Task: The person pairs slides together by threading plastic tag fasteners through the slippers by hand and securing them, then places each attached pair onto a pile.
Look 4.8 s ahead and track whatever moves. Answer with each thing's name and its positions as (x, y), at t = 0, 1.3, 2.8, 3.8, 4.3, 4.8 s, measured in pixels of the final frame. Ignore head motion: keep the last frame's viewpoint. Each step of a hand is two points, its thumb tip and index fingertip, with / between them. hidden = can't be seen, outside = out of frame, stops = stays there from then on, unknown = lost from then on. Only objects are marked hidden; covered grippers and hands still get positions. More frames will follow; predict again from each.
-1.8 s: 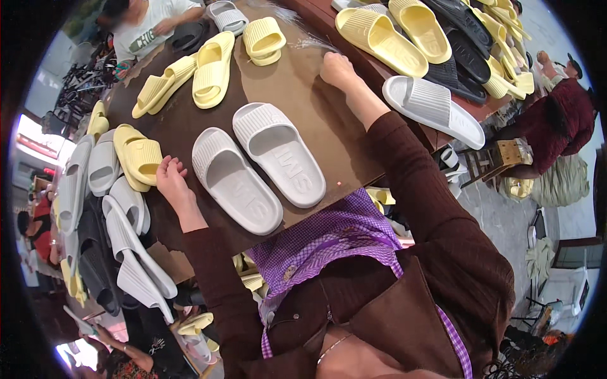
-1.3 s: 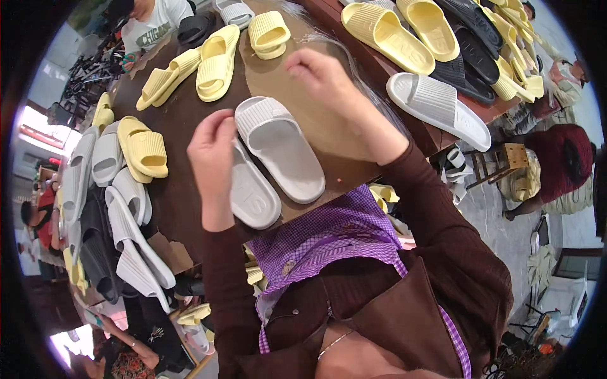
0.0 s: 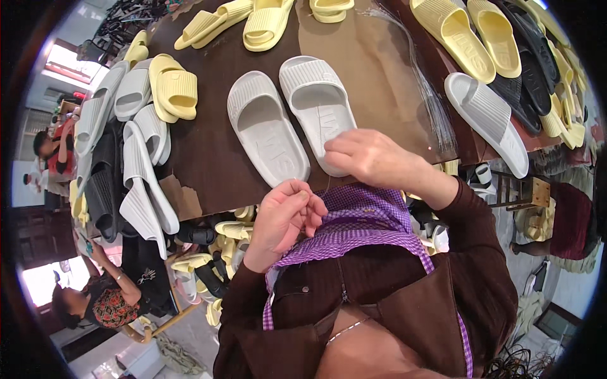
clear plastic tag fastener: (326, 186) (291, 107) (228, 86) (246, 64) (263, 58) (264, 66)
left hand: (303, 193)/(308, 192) (294, 125)/(300, 126) (274, 107)/(282, 116) (238, 60)/(239, 60) (252, 66)/(257, 66) (257, 68)/(261, 69)
right hand: (348, 169)/(339, 160) (314, 55)/(319, 56) (236, 88)/(237, 85) (261, 70)/(262, 69) (274, 64)/(274, 61) (275, 65)/(274, 63)

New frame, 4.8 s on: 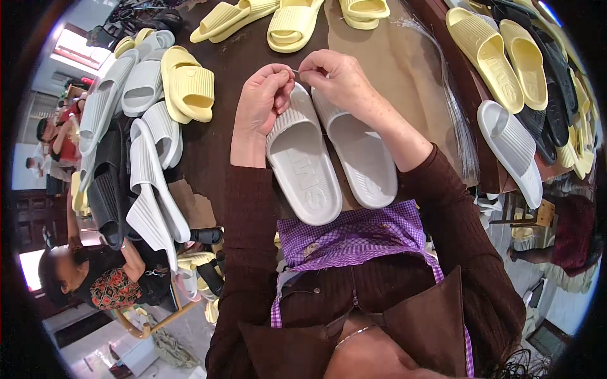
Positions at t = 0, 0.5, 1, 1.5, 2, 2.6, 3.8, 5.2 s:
light gray slide: (302, 156) (301, 158) (299, 159) (300, 163) (303, 151) (339, 138) (504, 27) (534, 68)
light gray slide: (358, 152) (358, 152) (358, 152) (358, 152) (366, 133) (383, 80) (540, 36) (545, 37)
yellow slide: (485, 59) (485, 59) (485, 59) (485, 59) (485, 59) (485, 59) (485, 59) (499, 64)
yellow slide: (525, 63) (525, 63) (525, 63) (525, 63) (525, 63) (525, 63) (525, 63) (537, 76)
black slide: (557, 114) (557, 114) (557, 114) (557, 114) (557, 114) (557, 114) (557, 114) (559, 101)
left hand: (286, 73)/(291, 74) (288, 75)/(289, 75) (289, 76)/(290, 77) (288, 78)/(290, 77) (250, 72)/(247, 65) (248, 73)/(250, 70) (249, 82)/(251, 78) (471, 56)/(509, 35)
right hand: (308, 72)/(307, 69) (307, 73)/(307, 71) (306, 75)/(306, 75) (303, 74)/(303, 71) (337, 150)/(344, 134) (333, 94)/(336, 86) (492, 59)/(493, 25) (531, 132)/(537, 108)

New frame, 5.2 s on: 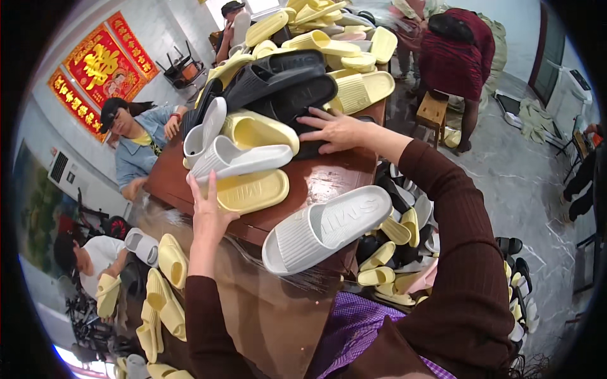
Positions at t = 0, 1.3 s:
black slide: (318, 144) (314, 122)
black slide: (297, 100) (299, 65)
black slide: (275, 74) (282, 93)
right hand: (325, 154)/(300, 141) (327, 118)/(317, 104)

